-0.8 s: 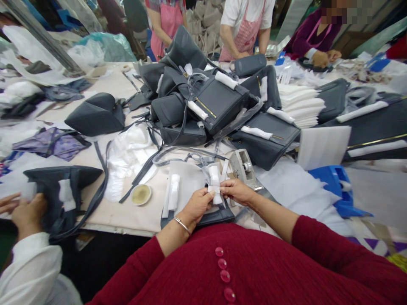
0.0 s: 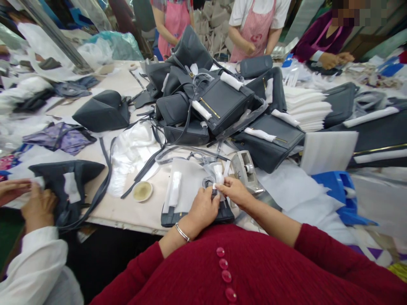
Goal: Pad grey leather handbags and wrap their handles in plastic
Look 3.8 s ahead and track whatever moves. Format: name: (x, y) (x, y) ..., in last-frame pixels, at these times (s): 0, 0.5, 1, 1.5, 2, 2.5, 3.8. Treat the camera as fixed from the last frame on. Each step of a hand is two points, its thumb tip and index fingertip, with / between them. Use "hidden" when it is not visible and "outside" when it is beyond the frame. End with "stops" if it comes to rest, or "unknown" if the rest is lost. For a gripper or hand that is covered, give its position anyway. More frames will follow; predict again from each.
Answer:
grey bag strap in translucent sleeve: (178, 149) (178, 149) (178, 149) (173, 156) (182, 154) (174, 154) (182, 191)
left hand: (217, 197)/(217, 193) (207, 195)/(204, 189) (165, 180)/(168, 180) (153, 177)/(156, 176) (166, 162)/(168, 151) (168, 139)/(168, 141) (162, 221)/(163, 228)
right hand: (217, 186)/(217, 187) (217, 188)/(215, 180) (207, 166)/(203, 166) (162, 167)/(161, 159) (186, 150)/(173, 148) (186, 165)/(184, 164) (189, 164)/(180, 163)

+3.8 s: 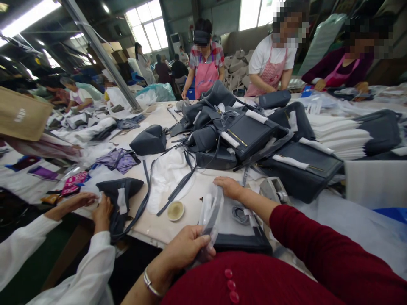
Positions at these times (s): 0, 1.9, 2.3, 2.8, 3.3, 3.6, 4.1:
grey bag strap in translucent sleeve: (214, 212) (209, 201) (192, 167) (165, 181) (198, 172) (197, 175) (198, 177)
left hand: (213, 236)/(211, 243) (193, 229)/(196, 249) (187, 190)/(192, 199) (145, 172)/(155, 182) (196, 168)/(199, 173) (205, 192)/(206, 195) (207, 196)/(208, 202)
right hand: (222, 186)/(214, 184) (220, 165)/(219, 165) (218, 176)/(218, 165) (222, 184)/(220, 186) (204, 201)/(204, 206) (205, 203)/(207, 210) (210, 199)/(212, 205)

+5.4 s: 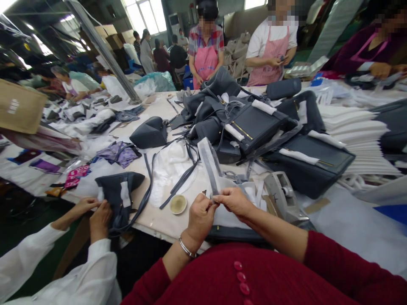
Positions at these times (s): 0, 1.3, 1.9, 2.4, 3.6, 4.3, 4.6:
grey bag strap in translucent sleeve: (211, 172) (216, 177) (214, 180) (215, 183) (215, 187) stops
left hand: (217, 203)/(213, 213) (219, 202)/(215, 211) (221, 211)/(218, 218) (216, 202)/(214, 210) (213, 197)/(211, 206) (215, 195)/(211, 204) (219, 194)/(214, 199)
right hand: (213, 197)/(219, 203) (220, 206)/(221, 209) (218, 199)/(227, 204) (219, 205)/(227, 212) (217, 208)/(220, 211) (215, 199)/(221, 203) (219, 187)/(224, 196)

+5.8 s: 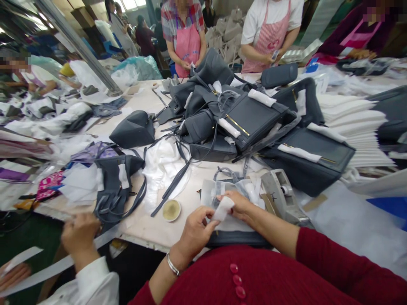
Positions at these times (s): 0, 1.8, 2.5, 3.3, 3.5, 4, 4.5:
grey leather handbag with white foam padding: (233, 222) (234, 223) (234, 218) (229, 214) (228, 213) (229, 218) (231, 218)
grey bag strap in translucent sleeve: (219, 203) (218, 205) (217, 203) (213, 200) (211, 201) (207, 207) (210, 206)
left hand: (214, 219)/(213, 216) (219, 212)/(215, 220) (215, 213)/(215, 222) (214, 211)/(211, 221) (212, 211)/(211, 221) (204, 210)/(209, 219) (211, 214)/(214, 221)

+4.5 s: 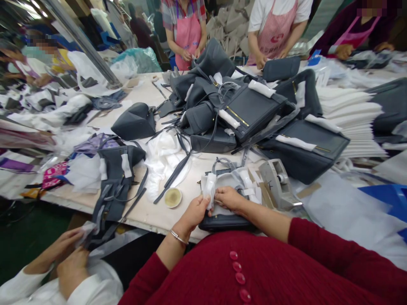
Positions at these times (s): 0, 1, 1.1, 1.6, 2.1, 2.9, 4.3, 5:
grey bag strap in translucent sleeve: (209, 191) (213, 191) (214, 191) (213, 193) (213, 194) (210, 199) stops
left hand: (210, 197)/(213, 203) (216, 199)/(214, 206) (215, 200)/(213, 207) (213, 200)/(212, 208) (213, 198)/(210, 206) (215, 202)/(215, 210) (217, 205)/(214, 211) (216, 205)/(216, 209)
right hand: (213, 197)/(216, 201) (213, 196)/(214, 201) (214, 196)/(217, 203) (217, 199)/(221, 203) (221, 206)/(218, 209) (209, 199)/(202, 199) (214, 200)/(214, 204) (216, 210)/(215, 204)

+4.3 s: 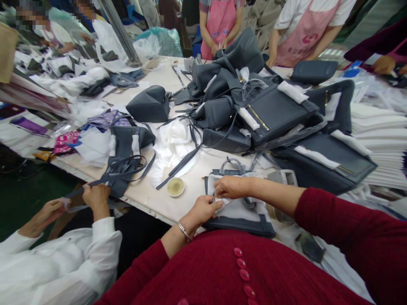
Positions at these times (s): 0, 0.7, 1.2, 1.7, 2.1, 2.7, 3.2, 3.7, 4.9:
grey bag strap in translucent sleeve: (219, 197) (217, 199) (219, 198) (224, 193) (226, 191) (224, 192) (225, 195) (224, 197) (225, 193)
left hand: (223, 203)/(218, 209) (222, 204)/(220, 207) (220, 203)/(220, 205) (224, 201)/(221, 202) stops
right hand: (220, 198)/(220, 202) (221, 208)/(221, 202) (231, 207)/(225, 200) (304, 201)/(301, 206) (313, 215)/(313, 218) (314, 235)/(314, 239) (225, 207)/(225, 214) (221, 199)/(225, 209) (223, 203)/(225, 208)

